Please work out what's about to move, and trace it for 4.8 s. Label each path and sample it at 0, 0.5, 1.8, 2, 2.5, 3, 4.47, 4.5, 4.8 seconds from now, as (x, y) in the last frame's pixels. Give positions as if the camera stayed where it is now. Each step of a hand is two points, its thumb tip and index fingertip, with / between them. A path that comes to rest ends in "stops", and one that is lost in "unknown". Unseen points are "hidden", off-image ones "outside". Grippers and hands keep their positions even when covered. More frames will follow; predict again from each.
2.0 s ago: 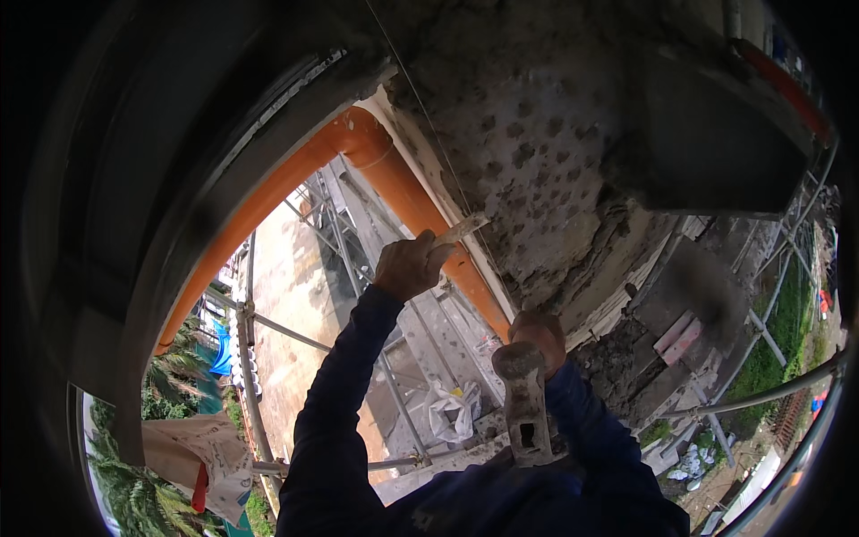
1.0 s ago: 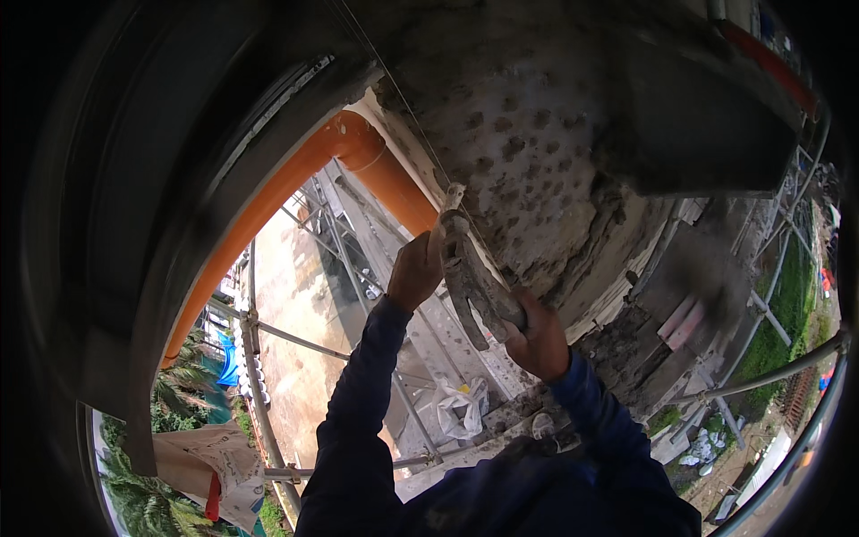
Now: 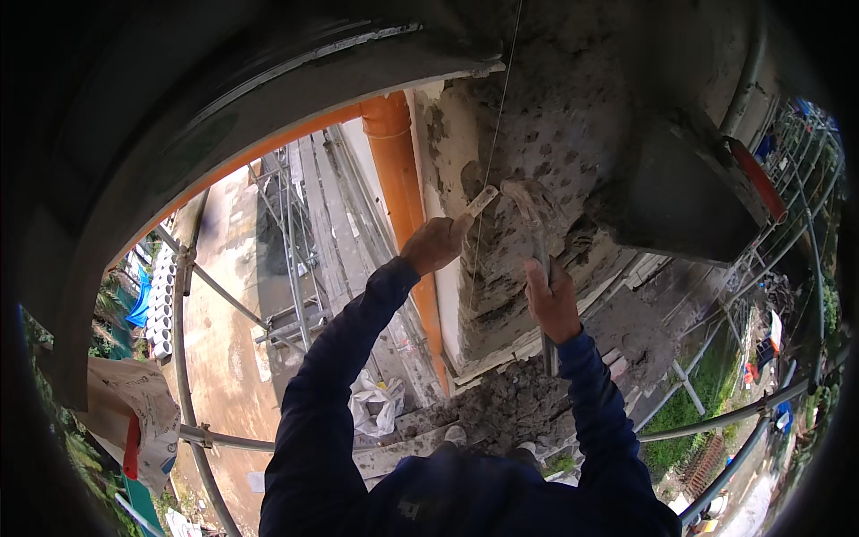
cement-caked claw hammer: (540, 248) (532, 276) (499, 312) (493, 321) (496, 292) (523, 329) (505, 389) (504, 389) (494, 372)
flat pale cement-caked chisel: (471, 211) (456, 258) (452, 236) (458, 235) (454, 236) (455, 243) (467, 272) (464, 270) (459, 265)
left hand: (465, 215)/(446, 240) (451, 267)/(434, 284) (451, 247)/(428, 238) (456, 244)/(432, 236) (453, 247)/(429, 239) (454, 254)/(430, 247) (461, 281)/(442, 281) (458, 279)/(438, 280) (455, 275)/(433, 273)
right hand: (529, 262)/(530, 272) (522, 295)/(522, 305) (493, 336)/(511, 326) (499, 327)/(516, 308) (496, 313)/(504, 304) (500, 334)/(509, 321) (497, 406)/(497, 398) (496, 407)/(496, 400) (491, 392)/(494, 385)

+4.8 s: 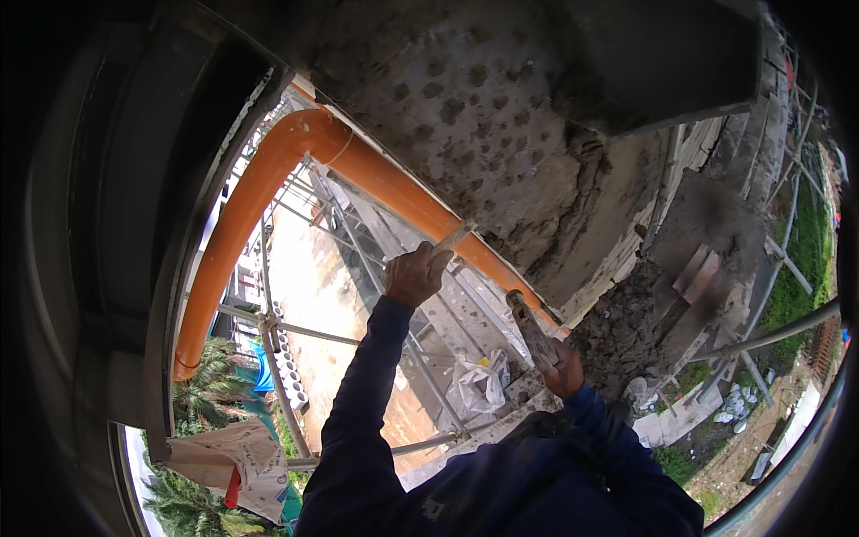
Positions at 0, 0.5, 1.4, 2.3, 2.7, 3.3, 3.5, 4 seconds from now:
cement-caked claw hammer: (536, 336) (518, 390) (547, 295) (574, 296) (603, 293) (474, 161) (508, 196) (539, 254)
flat pale cement-caked chisel: (450, 242) (448, 241) (413, 203) (392, 165) (388, 164) (389, 154) (386, 159) (378, 157)
left hand: (448, 254)/(428, 261) (446, 252)/(427, 258) (412, 216)/(396, 222) (388, 186)/(373, 197) (389, 181)/(372, 197) (396, 179)/(382, 192) (392, 181)/(375, 195) (376, 178)/(360, 188)
right hand: (535, 359)/(540, 349) (505, 397)/(516, 356) (539, 321)/(542, 309) (499, 260)/(490, 232) (530, 288)/(496, 234) (486, 216)/(496, 194) (503, 239)/(508, 205) (493, 276)/(497, 245)

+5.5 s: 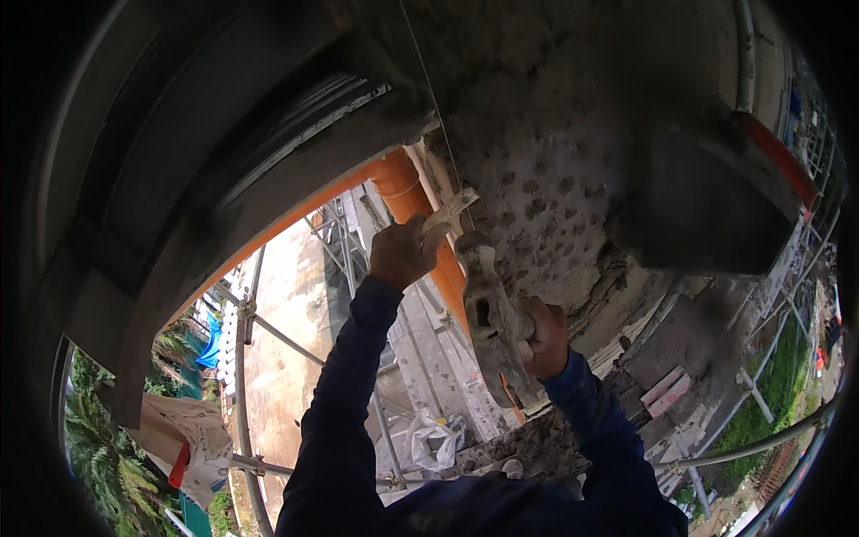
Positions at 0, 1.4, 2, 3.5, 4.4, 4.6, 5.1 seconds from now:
cement-caked claw hammer: (497, 318) (560, 259) (598, 269) (540, 183) (623, 280) (599, 278) (618, 324)
flat pale cement-caked chisel: (446, 215) (459, 200) (469, 205) (448, 158) (441, 207) (469, 206) (490, 307)
left hand: (445, 231)/(420, 236) (459, 220)/(437, 232) (466, 219)/(443, 233) (444, 181)/(435, 187) (438, 229)/(415, 234) (465, 227)/(443, 228) (488, 324)/(468, 313)
right hand: (488, 342)/(513, 314) (545, 307)/(548, 300) (566, 313)/(560, 293) (534, 208)/(535, 215) (593, 343)/(575, 305) (579, 322)/(564, 302) (604, 359)/(588, 347)

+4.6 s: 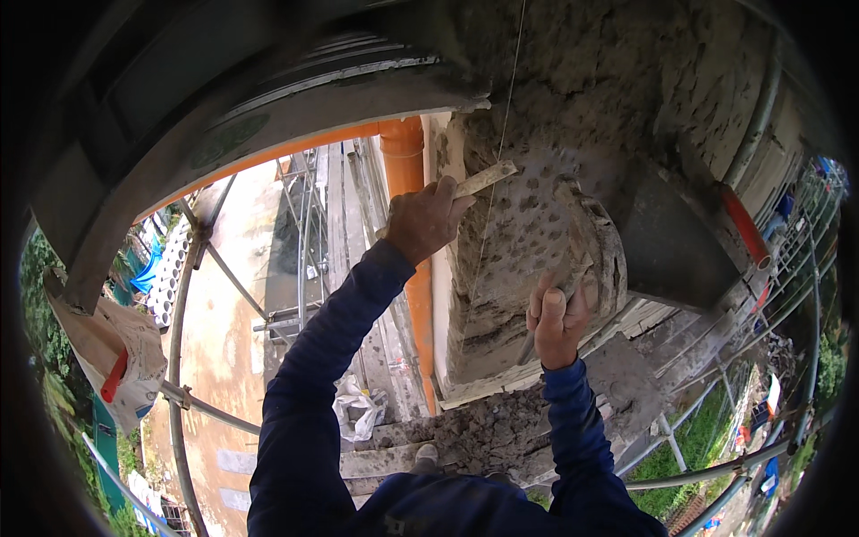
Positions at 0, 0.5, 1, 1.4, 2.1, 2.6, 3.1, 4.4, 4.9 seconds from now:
cement-caked claw hammer: (577, 266) (577, 315) (595, 328) (580, 299) (538, 344) (502, 207) (501, 223) (520, 373) (522, 249)
flat pale cement-caked chisel: (476, 183) (469, 275) (439, 321) (426, 198) (473, 171) (466, 165) (468, 169) (465, 187) (468, 187)
left hand: (468, 199)/(447, 194) (463, 290)/(449, 275) (440, 340)/(427, 337) (431, 220)/(417, 222) (460, 185)/(447, 175) (464, 176)/(442, 175) (466, 178)/(444, 181) (460, 201)/(442, 199) (464, 196)/(446, 198)
right hand: (558, 294)/(541, 282) (563, 339)/(546, 330) (580, 351)/(562, 342) (547, 336)/(534, 317) (478, 310)/(503, 281) (483, 234)/(495, 238) (481, 247)/(489, 251) (474, 301)/(494, 280) (492, 278)/(511, 257)

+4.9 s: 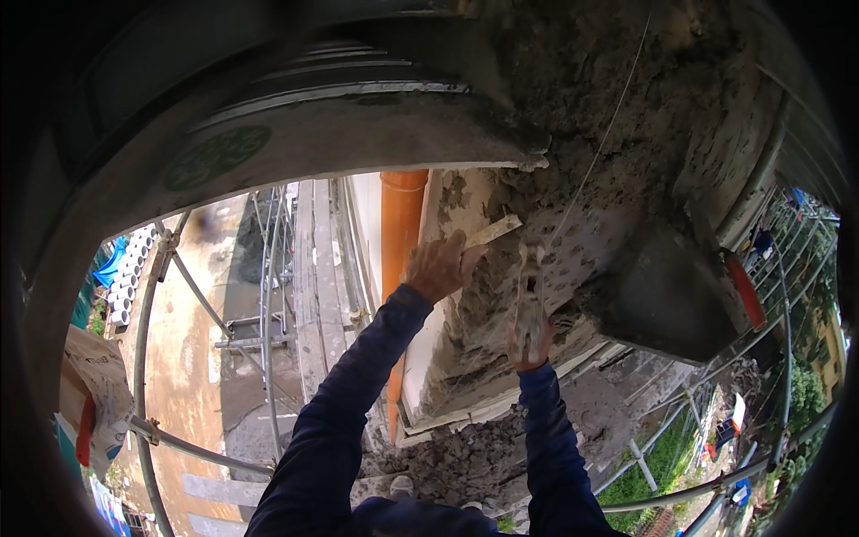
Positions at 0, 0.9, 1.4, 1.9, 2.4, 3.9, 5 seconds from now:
cement-caked claw hammer: (530, 302) (490, 265) (501, 289) (498, 366) (505, 345) (503, 296) (525, 281)
flat pale cement-caked chisel: (485, 236) (465, 231) (468, 221) (470, 220) (477, 220) (478, 214) (480, 235)
left hand: (480, 246)/(458, 246) (459, 243)/(455, 234) (462, 236)/(444, 236) (464, 236)/(446, 233) (473, 232)/(456, 232) (470, 230)/(457, 231) (474, 253)/(454, 265)
right hand: (500, 331)/(517, 308) (493, 302)/(520, 297) (489, 331)/(517, 325) (483, 360)/(512, 333) (503, 308)/(524, 298) (498, 332)/(510, 330) (513, 324)/(523, 321)

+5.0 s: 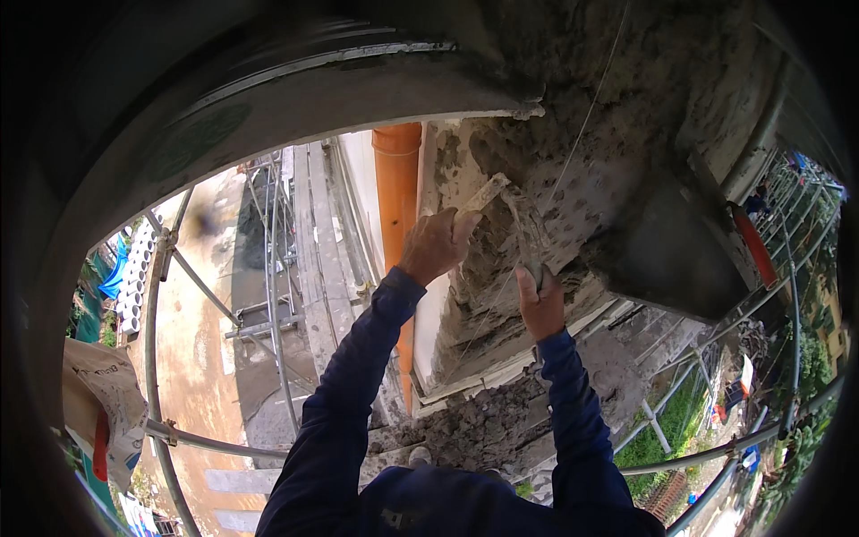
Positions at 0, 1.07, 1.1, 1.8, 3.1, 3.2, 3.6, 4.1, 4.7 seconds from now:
cement-caked claw hammer: (529, 244) (624, 310) (640, 354) (541, 250) (542, 262) (600, 356) (543, 295) (525, 335) (530, 293)
flat pale cement-caked chisel: (479, 199) (485, 218) (486, 217) (487, 214) (484, 208) (483, 210) (409, 184) (490, 256) (484, 245)
left hand: (474, 217)/(455, 231) (486, 237)/(460, 248) (486, 236)/(460, 247) (486, 233)/(461, 247) (481, 221)/(457, 232) (481, 226)/(456, 237) (406, 195)/(400, 211) (482, 270)/(469, 266) (481, 261)/(459, 263)
right hand: (519, 289)/(529, 286) (559, 334)/(548, 305) (585, 359)/(559, 320) (526, 285)/(525, 287) (513, 301)/(521, 284) (531, 331)/(522, 297) (515, 327)/(510, 336) (492, 371)/(505, 359) (512, 332)/(519, 315)

